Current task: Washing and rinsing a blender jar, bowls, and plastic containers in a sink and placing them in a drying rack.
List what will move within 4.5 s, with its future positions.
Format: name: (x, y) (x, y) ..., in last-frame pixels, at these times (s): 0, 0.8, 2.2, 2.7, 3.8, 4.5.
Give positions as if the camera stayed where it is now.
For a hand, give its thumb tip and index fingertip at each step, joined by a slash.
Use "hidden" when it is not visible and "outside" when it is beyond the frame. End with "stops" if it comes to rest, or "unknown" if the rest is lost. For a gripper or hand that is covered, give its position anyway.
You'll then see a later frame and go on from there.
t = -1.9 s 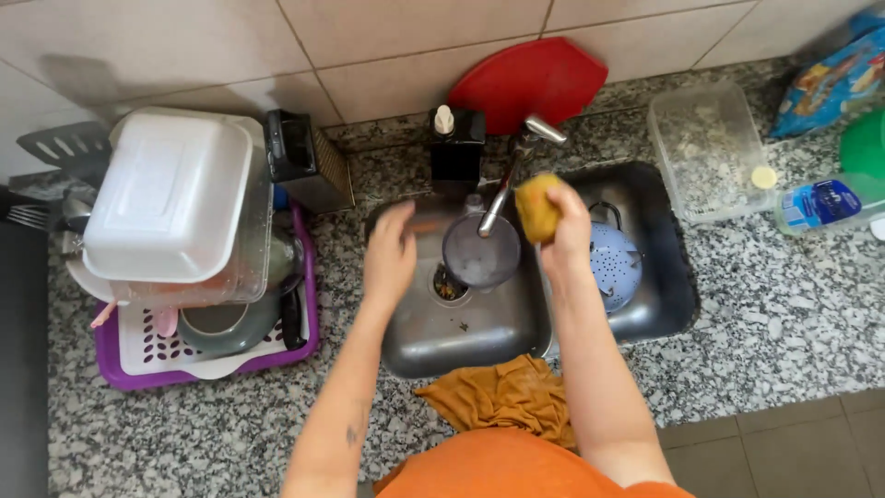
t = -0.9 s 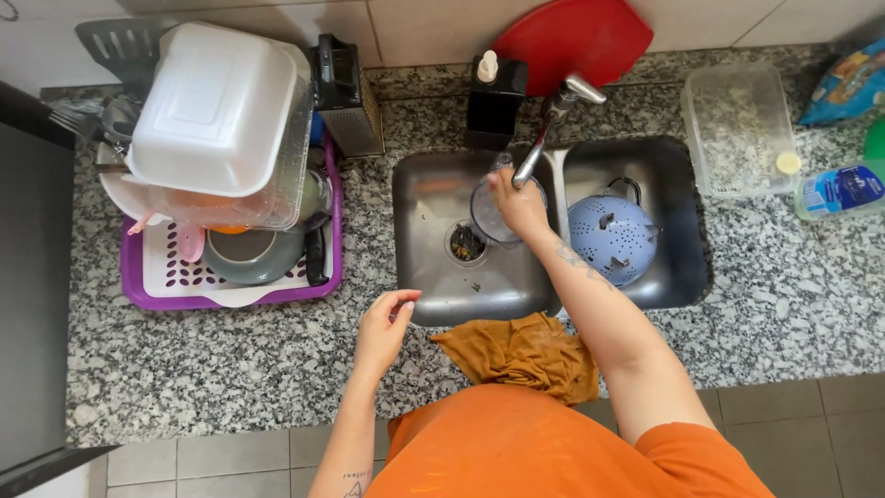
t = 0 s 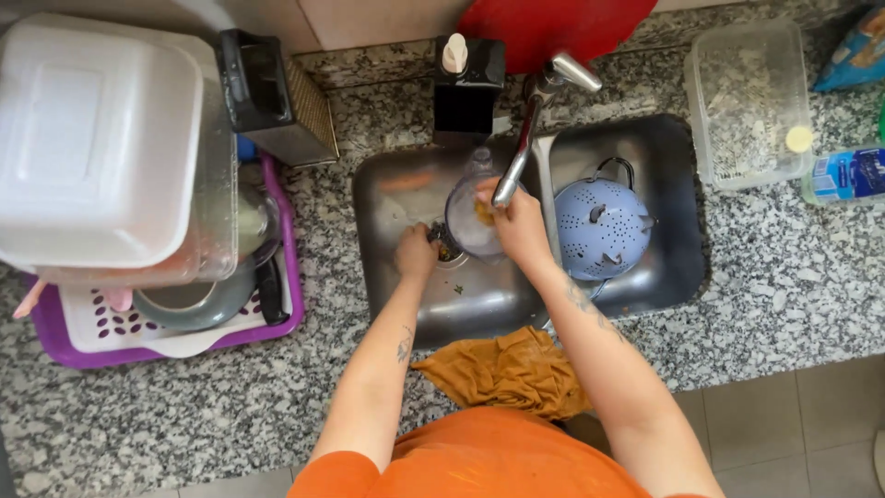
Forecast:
clear plastic blender jar: (481, 214) (481, 214) (481, 214) (481, 214) (481, 204) (493, 185)
yellow sponge: (484, 210) hidden hidden (505, 312) (523, 296) (523, 296)
round metal sink strainer: (445, 245) (445, 245) (445, 239) (445, 263) (415, 318) (394, 337)
dark gray scouring pad scrap: (436, 235) (459, 292) (479, 271) stops
left hand: (436, 242)/(428, 235) (454, 283)/(442, 274) (447, 247)/(444, 235) (440, 265)/(443, 267) (414, 320)/(413, 319) (394, 337)/(394, 335)
right hand: (481, 198)/(479, 192) (512, 294)/(515, 286) (489, 305)/(496, 294) (493, 291)/(493, 281) (486, 254)/(489, 253) (453, 276)/(452, 272)

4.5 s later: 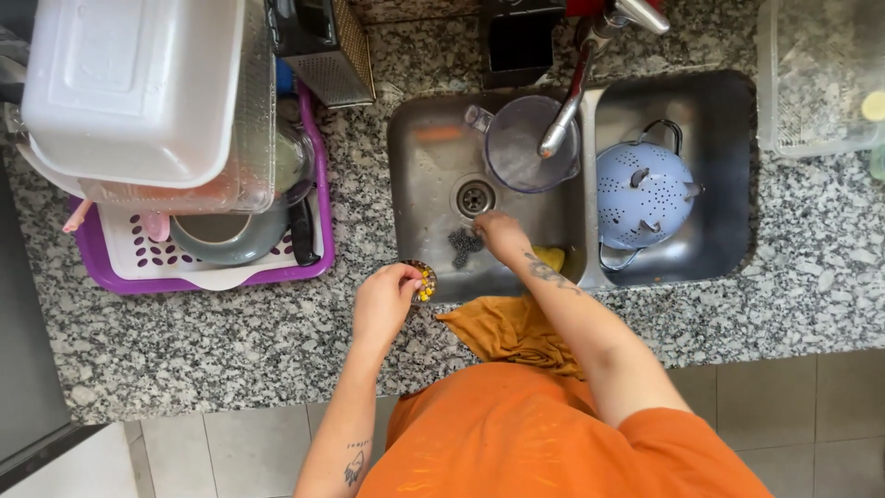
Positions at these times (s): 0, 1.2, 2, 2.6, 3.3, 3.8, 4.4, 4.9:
round metal sink strainer: (419, 282) (536, 307) outside outside outside outside outside outside
left hand: (419, 281)/(419, 280) (520, 293)/(515, 285) outside outside outside outside outside outside
right hand: (479, 232)/(477, 227) (539, 292)/(552, 273) (804, 312)/(821, 297) outside outside outside outside outside

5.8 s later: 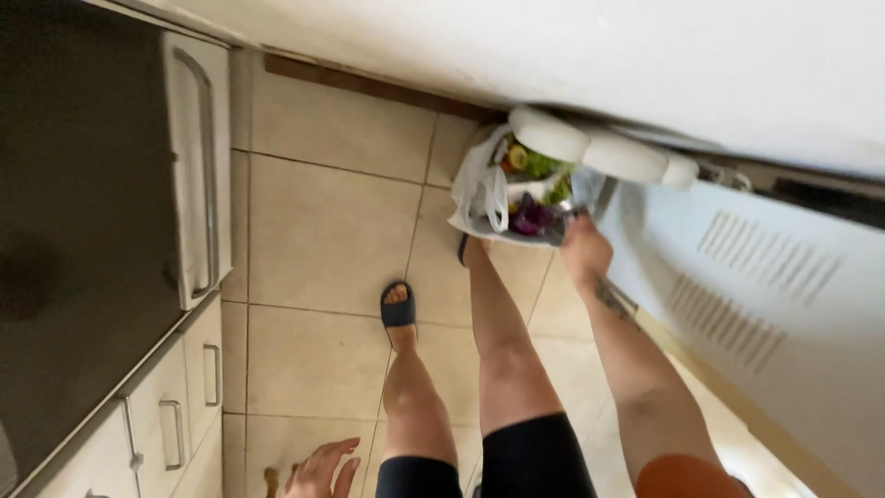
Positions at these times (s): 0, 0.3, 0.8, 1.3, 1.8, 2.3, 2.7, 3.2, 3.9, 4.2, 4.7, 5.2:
round metal sink strainer: (567, 219) (566, 225) (566, 236) (462, 269) outside outside outside outside outside outside stops
left hand: (354, 459)/(358, 442) (350, 450)/(354, 433) (336, 452)/(339, 433) outside outside outside outside outside outside outside outside outside
right hand: (571, 220)/(578, 227) (572, 241)/(573, 250) (570, 254)/(571, 266) (484, 368)/(457, 358) outside outside outside outside outside outside outside outside

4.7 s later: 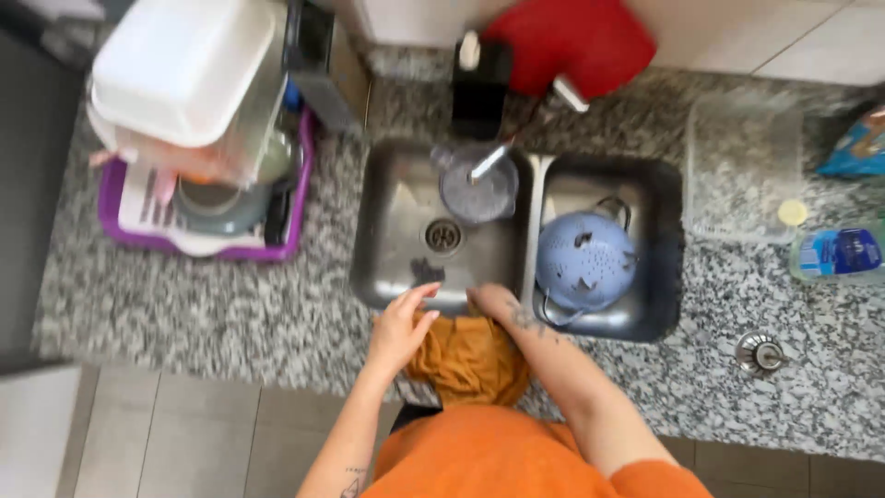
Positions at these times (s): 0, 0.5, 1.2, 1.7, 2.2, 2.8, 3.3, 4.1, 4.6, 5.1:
clear plastic blender jar: (478, 185) (487, 186) (492, 185) (489, 191) (495, 199) (482, 191) (487, 187) (477, 188) (488, 186) (476, 203)
yellow sponge: (489, 248) (462, 183) hidden hidden (436, 165) hidden hidden (447, 169) (435, 165) (450, 168)
left hand: (434, 311)/(437, 282) (454, 224)/(459, 140) (465, 214)/(441, 131) (452, 220)/(431, 180) (450, 223)/(438, 197) (460, 219)/(430, 177) (464, 219)/(430, 175) (455, 226)/(428, 148) (453, 223)/(434, 158) (438, 183)/(430, 168)
right hand: (474, 298)/(476, 297) (466, 185)/(474, 180) (458, 124)/(478, 125) (451, 182)/(457, 183) (440, 171)/(450, 162) (470, 179)/(468, 181) (485, 205)/(488, 206) (456, 165)/(472, 168) (445, 169)/(455, 159) (470, 197)/(467, 199)

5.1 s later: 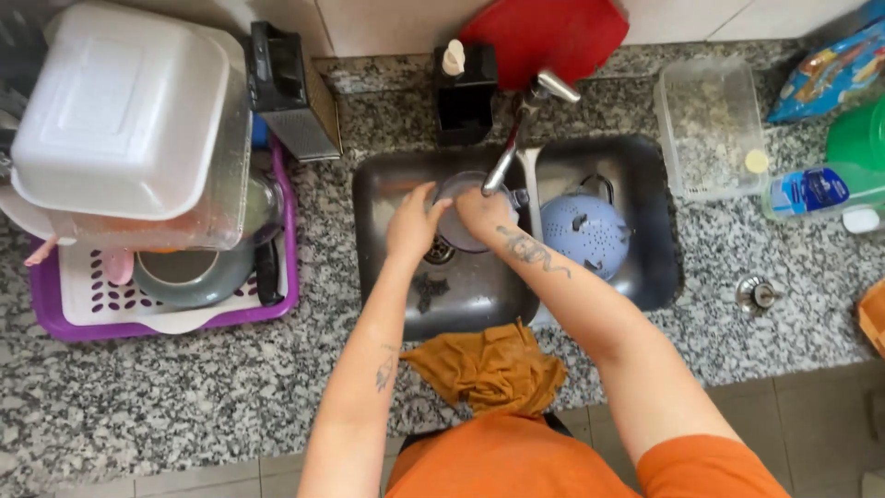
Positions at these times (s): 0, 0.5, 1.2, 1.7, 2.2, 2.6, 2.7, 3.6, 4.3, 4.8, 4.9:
clear plastic blender jar: (473, 212) (482, 201) (481, 201) (478, 195) (482, 207) (485, 204) (483, 202) (461, 271) (463, 237) (461, 215) (481, 220)
yellow sponge: (457, 185) (468, 184) (470, 175) (477, 176) (484, 177) (504, 239) (519, 230) hidden (476, 278) stops
left hand: (450, 204)/(434, 189) (468, 233)/(447, 184) (476, 237)/(441, 186) (478, 247)/(475, 210) (484, 250)/(471, 243) (490, 249)/(475, 233) (497, 254)/(478, 238) (440, 224)/(441, 237) (456, 171)/(444, 194) (471, 231)/(460, 230) (472, 244)/(466, 239)
right hand: (469, 208)/(466, 211) (468, 182)/(479, 179) (466, 179)/(478, 173) (467, 205)/(465, 196) (502, 192)/(495, 190) (504, 231)/(502, 236) (519, 230)/(516, 235) (487, 243)/(485, 253) (479, 206)/(485, 232) (500, 230)/(490, 160) (506, 250)/(495, 172)

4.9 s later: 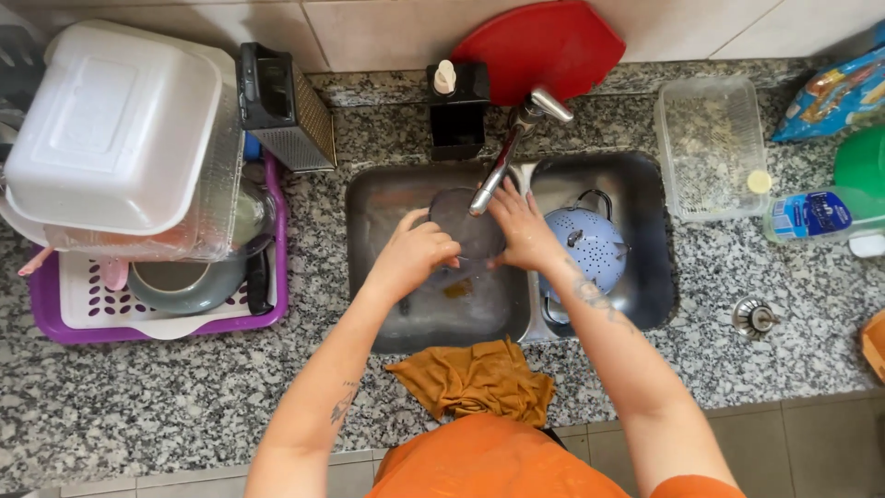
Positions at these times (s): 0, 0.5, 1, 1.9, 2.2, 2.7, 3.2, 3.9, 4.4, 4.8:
clear plastic blender jar: (465, 235) (453, 255) (481, 259) (470, 254) (465, 264) (466, 255) (446, 240) (474, 236) (470, 262) (466, 220)
left hand: (454, 260)/(448, 255) (418, 260)/(418, 246) (467, 226)/(452, 222) (455, 218)/(448, 221) (488, 239)/(485, 240) (488, 218)/(473, 222) (497, 240)/(474, 256) (478, 241)/(473, 237) (429, 219)/(439, 205) (430, 213)/(435, 194)
right hand: (491, 266)/(481, 188) (478, 291)/(497, 265) (476, 303)/(509, 297) (474, 301)/(503, 290) (473, 305)/(500, 288) (473, 293)/(499, 274) (454, 265)/(479, 251) (481, 254)/(505, 246) (475, 283)/(509, 262) (469, 269)/(496, 251)

